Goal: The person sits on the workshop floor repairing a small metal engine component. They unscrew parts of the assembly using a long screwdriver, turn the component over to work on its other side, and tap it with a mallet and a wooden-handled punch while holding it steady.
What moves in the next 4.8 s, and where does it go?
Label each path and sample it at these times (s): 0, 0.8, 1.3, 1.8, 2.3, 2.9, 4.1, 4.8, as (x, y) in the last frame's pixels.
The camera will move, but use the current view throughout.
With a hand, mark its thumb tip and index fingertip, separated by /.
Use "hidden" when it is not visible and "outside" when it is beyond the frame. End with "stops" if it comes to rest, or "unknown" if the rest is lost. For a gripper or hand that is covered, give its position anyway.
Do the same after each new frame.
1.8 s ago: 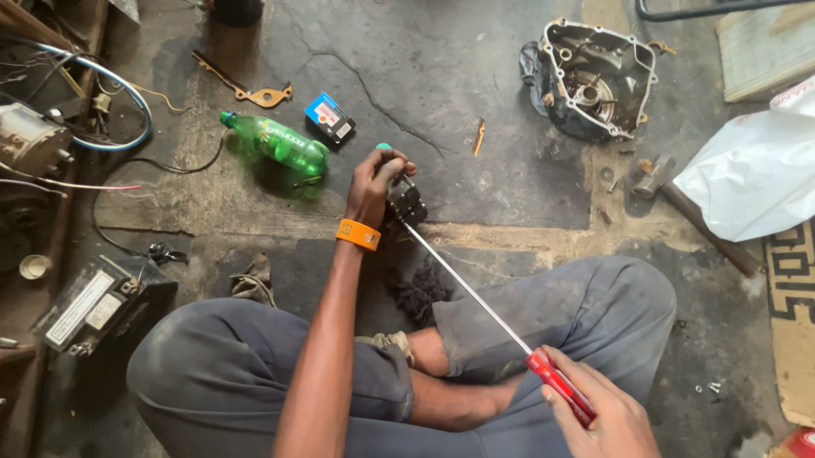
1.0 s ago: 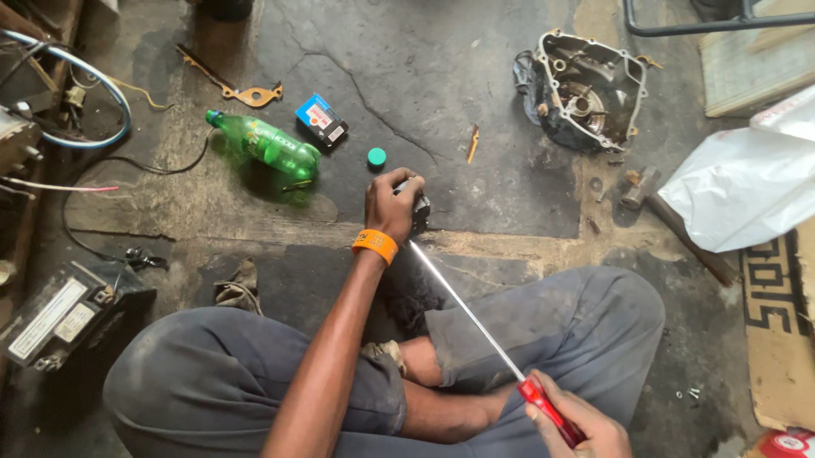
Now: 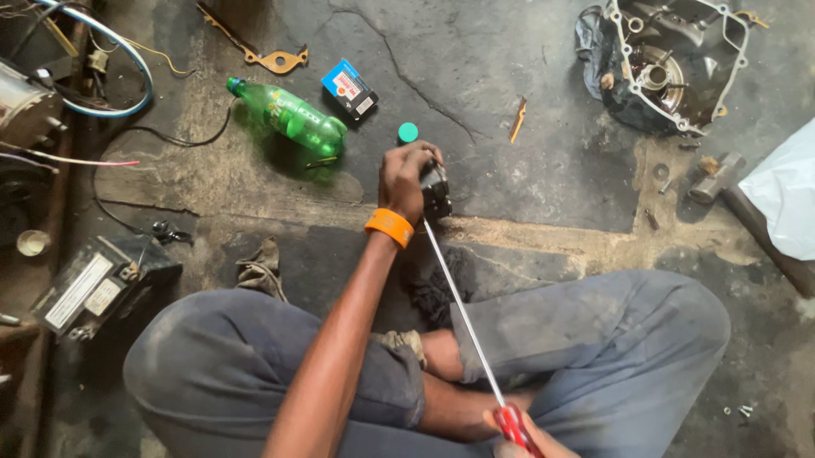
long red-handled screwdriver: (481, 354) (517, 342) (506, 351) (494, 324) (536, 310) (534, 312) (555, 308) (567, 307)
small dark metal engine component: (433, 192) (436, 184) (433, 190) (429, 175) (433, 175) (431, 177) (440, 185) (444, 189)
left hand: (424, 153)/(439, 165) (419, 145)/(432, 157) (417, 152)/(433, 163) (414, 131)/(430, 145) (421, 126)/(433, 145) (419, 131)/(431, 148) (430, 142)/(438, 155) (436, 148)/(444, 158)
right hand: (524, 432)/(494, 420) (547, 416)/(561, 383) (545, 439)/(547, 397) (534, 396)/(526, 359) (566, 377)/(580, 346) (562, 376)/(576, 346) (611, 356)/(590, 352) (632, 354)/(614, 347)

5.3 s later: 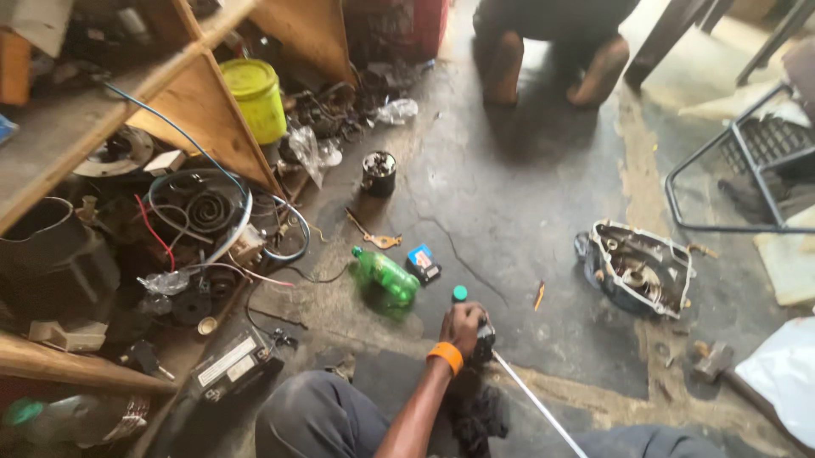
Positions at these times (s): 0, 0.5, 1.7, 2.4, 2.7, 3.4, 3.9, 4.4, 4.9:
long red-handled screwdriver: outside outside outside outside outside outside outside (565, 445) outside
small dark metal engine component: (481, 340) (482, 338) (480, 345) (478, 344) (478, 343) (475, 339) (476, 340) (448, 334) (449, 335)
left hand: (480, 308)/(486, 315) (484, 307)/(488, 306) (477, 310)/(482, 322) (474, 309)/(479, 321) (475, 309)/(481, 319) (468, 305)/(476, 320) (472, 305)/(478, 320) (441, 291)/(441, 312) (447, 297)/(443, 314)

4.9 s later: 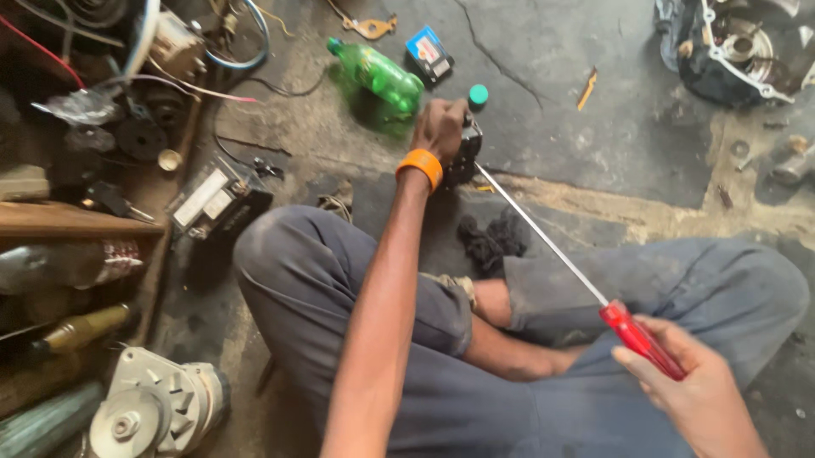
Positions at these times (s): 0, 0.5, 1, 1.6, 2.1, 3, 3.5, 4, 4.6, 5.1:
long red-handled screwdriver: (578, 274) (571, 295) (564, 286) (563, 304) (557, 290) (573, 278) (541, 309) (580, 279) (578, 287) (582, 310)
small dark metal engine component: (466, 149) (472, 158) (473, 155) (474, 151) (475, 150) (476, 148) (482, 154) stops
left hand: (463, 101)/(459, 125) (473, 110)/(464, 134) (474, 108)/(475, 127) (474, 106)/(477, 127) (471, 104)/(473, 121) (473, 100)/(475, 119) (491, 112)/(483, 135) (482, 89)/(470, 120) (483, 95)/(470, 129) (486, 103)/(474, 134)
right hand: (639, 361)/(640, 332) (626, 365)/(610, 347) (613, 359)/(620, 330) (615, 360)/(575, 354) (598, 363)/(603, 330) (618, 350)/(624, 313) (582, 377)/(547, 361) (624, 360)/(632, 318) (618, 359)/(627, 322) (635, 401)/(630, 360)

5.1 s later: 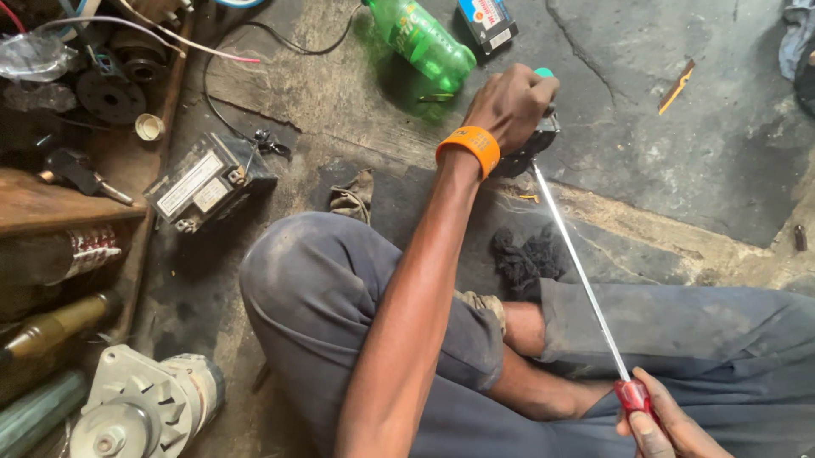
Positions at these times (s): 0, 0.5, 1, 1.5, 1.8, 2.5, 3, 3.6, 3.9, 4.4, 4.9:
long red-handled screwdriver: (597, 313) (593, 327) (569, 313) (596, 288) (630, 290) (586, 297) (595, 278) (590, 276) (586, 278) (585, 276) (607, 286)
small dark metal engine component: (531, 140) (533, 143) (534, 137) (539, 123) (543, 128) (534, 135) (529, 118) (529, 121) stops
left hand: (547, 83)/(524, 117) (548, 82)/(520, 116) (551, 80)/(527, 104) (555, 62)/(542, 91) (561, 67)/(544, 95) (557, 73)/(545, 99) (533, 49)/(527, 73) (540, 55)/(534, 79) (539, 55)/(532, 81) (539, 55)/(531, 86) (542, 62)/(535, 86)
right hand: (639, 414)/(638, 369) (646, 419)/(604, 386) (605, 389)/(577, 363) (618, 366)/(614, 328) (659, 375)/(676, 337) (635, 383)/(603, 342) (612, 360)/(620, 325) (602, 352)/(607, 316) (599, 353)/(604, 318) (599, 355)/(603, 319) (624, 381)/(647, 333)

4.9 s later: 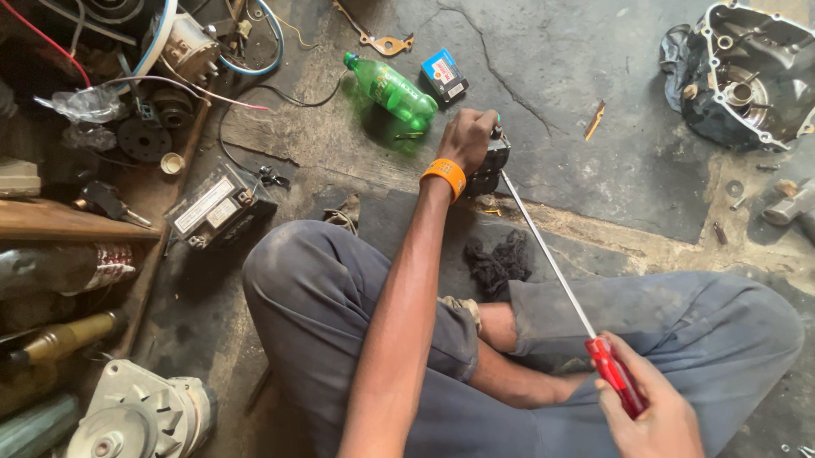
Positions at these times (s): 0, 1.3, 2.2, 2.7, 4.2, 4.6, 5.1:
long red-handled screwdriver: (570, 295) (549, 327) (542, 312) (565, 172) (540, 165) stops
small dark metal engine component: (489, 164) (493, 172) (490, 169) (448, 157) (549, 217) (555, 217) (560, 216)
left hand: (491, 114)/(490, 134) (496, 129)/(490, 155) (493, 122)/(490, 144) (425, 103)/(448, 114) (524, 170)/(518, 170) (523, 169)/(516, 177) (530, 173)/(522, 180)
right hand: (598, 383)/(611, 334) (573, 421)/(585, 385) (575, 391)/(553, 354) (562, 230)/(575, 200) (567, 219)/(543, 222) (608, 205)/(550, 210) (619, 202)/(559, 203)

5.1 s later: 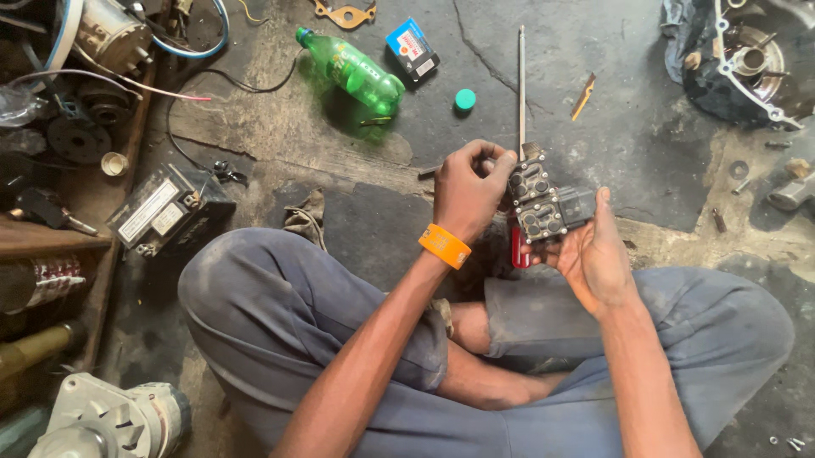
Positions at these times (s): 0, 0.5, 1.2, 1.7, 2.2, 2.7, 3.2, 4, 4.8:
small dark metal engine component: (542, 202) (547, 204) (550, 195) (513, 202) (511, 202) (513, 204) (509, 213) (506, 214) (539, 213)
left hand: (509, 156)/(502, 163) (518, 162)/(507, 158) (544, 206)/(522, 144) (509, 154)/(492, 157) (503, 151)/(493, 164) (493, 141)/(490, 169) (515, 151)/(533, 171) (507, 149)/(520, 163) (538, 192)/(558, 155)
right hand: (606, 187)/(543, 187) (606, 189)/(543, 191) (605, 192)/(548, 198) (551, 209)/(530, 197) (547, 209)/(524, 198) (549, 205)/(526, 204) (550, 210)/(535, 207) (522, 225)/(524, 196) (571, 199)/(553, 184)

